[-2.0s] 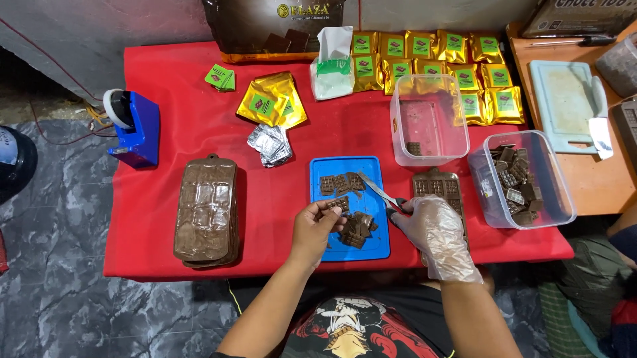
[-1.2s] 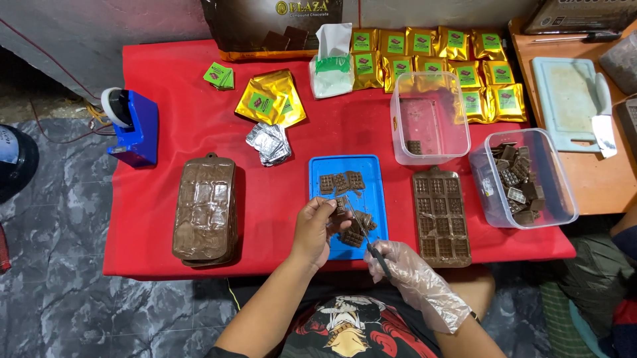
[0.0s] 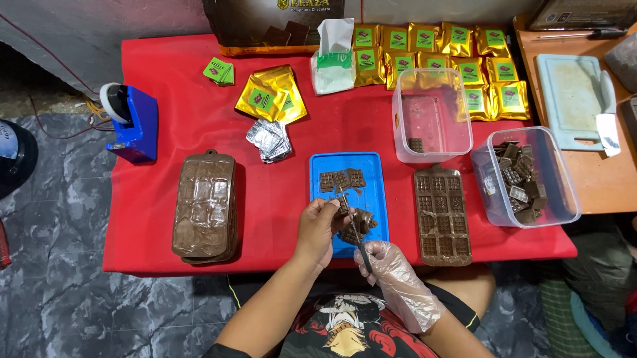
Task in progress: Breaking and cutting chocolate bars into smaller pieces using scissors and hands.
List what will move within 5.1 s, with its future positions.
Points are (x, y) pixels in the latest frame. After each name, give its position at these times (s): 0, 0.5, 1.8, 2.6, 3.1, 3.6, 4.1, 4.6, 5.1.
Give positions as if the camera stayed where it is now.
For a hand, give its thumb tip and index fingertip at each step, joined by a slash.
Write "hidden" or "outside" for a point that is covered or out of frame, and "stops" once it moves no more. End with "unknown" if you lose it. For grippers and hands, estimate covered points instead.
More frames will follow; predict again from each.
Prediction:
left hand: (337, 201)/(331, 211) (338, 201)/(332, 214) (341, 202)/(337, 191) (338, 200)/(333, 190) (343, 204)/(339, 194) (341, 204)/(332, 200) (339, 203)/(331, 193) (337, 201)/(339, 193) (338, 203)/(331, 182)
right hand: (366, 262)/(361, 261) (357, 252)/(363, 260) (369, 238)/(370, 256) (363, 256)/(369, 254) (365, 251)/(370, 252) (366, 252)/(369, 258) (365, 251)/(369, 254) (366, 252)/(369, 255) (369, 241)/(372, 259)

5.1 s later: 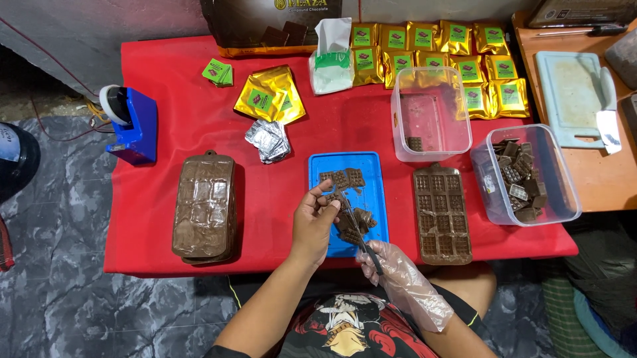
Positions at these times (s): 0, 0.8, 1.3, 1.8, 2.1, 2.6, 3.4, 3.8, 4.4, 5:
black-handled scissors: (357, 228) (358, 229) (359, 226) (362, 222) (365, 225) (360, 228) (364, 222) (362, 225) (360, 226) (376, 207)
left hand: (337, 203)/(329, 182) (338, 203)/(330, 182) (339, 204)/(330, 185) (341, 206)/(332, 198) (335, 202)/(337, 189) (337, 204)/(341, 192) (337, 203)/(327, 198) (333, 201)/(331, 186) (337, 203)/(327, 186) (329, 205)/(317, 193)
right hand: (368, 240)/(371, 258) (362, 263)/(369, 263) (361, 252)/(365, 261) (366, 249)/(363, 257) (374, 239)/(374, 255) (362, 253)/(372, 262) (369, 250)/(376, 256) (363, 253)/(370, 259) (361, 253)/(369, 261) (385, 234)/(397, 219)

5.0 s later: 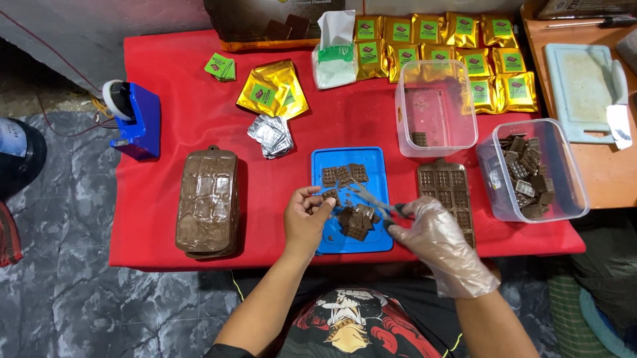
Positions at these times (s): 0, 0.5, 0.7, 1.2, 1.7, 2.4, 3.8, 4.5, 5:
black-handled scissors: (378, 204) (381, 205) (380, 207) hidden hidden (354, 201) stops
small chocolate square: (330, 197) (331, 197) (333, 198) (345, 195) (353, 198) (424, 117) hidden hidden hidden
left hand: (331, 202)/(320, 190) (332, 202)/(320, 192) (333, 202)/(322, 193) (346, 203)/(339, 192) (323, 192)/(334, 186) (340, 206)/(331, 206) (335, 205)/(337, 202) (343, 210)/(329, 221) (338, 209)/(335, 206)
right hand: (388, 230)/(401, 215) (402, 220)/(408, 204) (405, 224)/(407, 208) (358, 203)/(357, 206) (361, 200)/(363, 209) (432, 119)/(437, 126) (355, 182)/(358, 162) (353, 188)/(362, 172) (355, 190)/(365, 176)

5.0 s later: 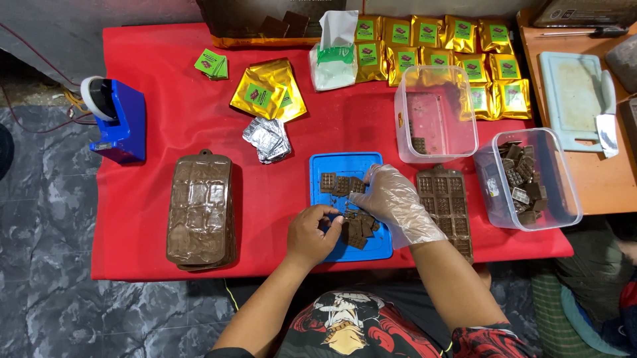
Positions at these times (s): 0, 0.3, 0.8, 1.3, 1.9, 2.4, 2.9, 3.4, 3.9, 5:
black-handled scissors: (355, 210) (355, 210) (355, 210) (369, 213) (383, 215) (385, 219) (384, 221) (387, 225) (386, 229) (367, 231)
rough-edged chocolate square: (357, 186) (358, 186) (356, 188) (359, 203) (332, 202) (341, 207) (338, 206) (336, 204) (341, 202) (351, 206)
left hand: (340, 217)/(336, 213) (339, 217)/(336, 213) (340, 214)/(337, 214) (364, 214)/(358, 206) (335, 206)/(332, 204) (341, 214)/(338, 208) (340, 212)/(335, 202) (335, 207)/(333, 207) (339, 202)/(336, 203) (350, 206)/(346, 207)
right hand: (357, 197)/(366, 182) (355, 197)/(365, 182) (355, 192)/(364, 183) (363, 208)/(379, 198) (404, 226)/(406, 211) (408, 231)/(406, 213) (409, 238)/(413, 221) (407, 258)/(413, 236) (397, 249)/(386, 262) (374, 258)/(373, 269)

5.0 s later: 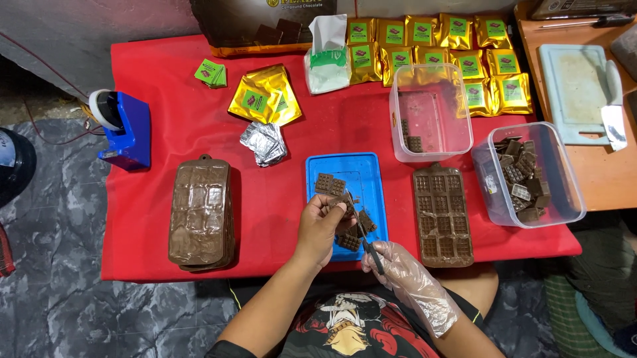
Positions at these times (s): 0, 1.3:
right hand: (367, 255)/(367, 267) (381, 254)/(378, 266)

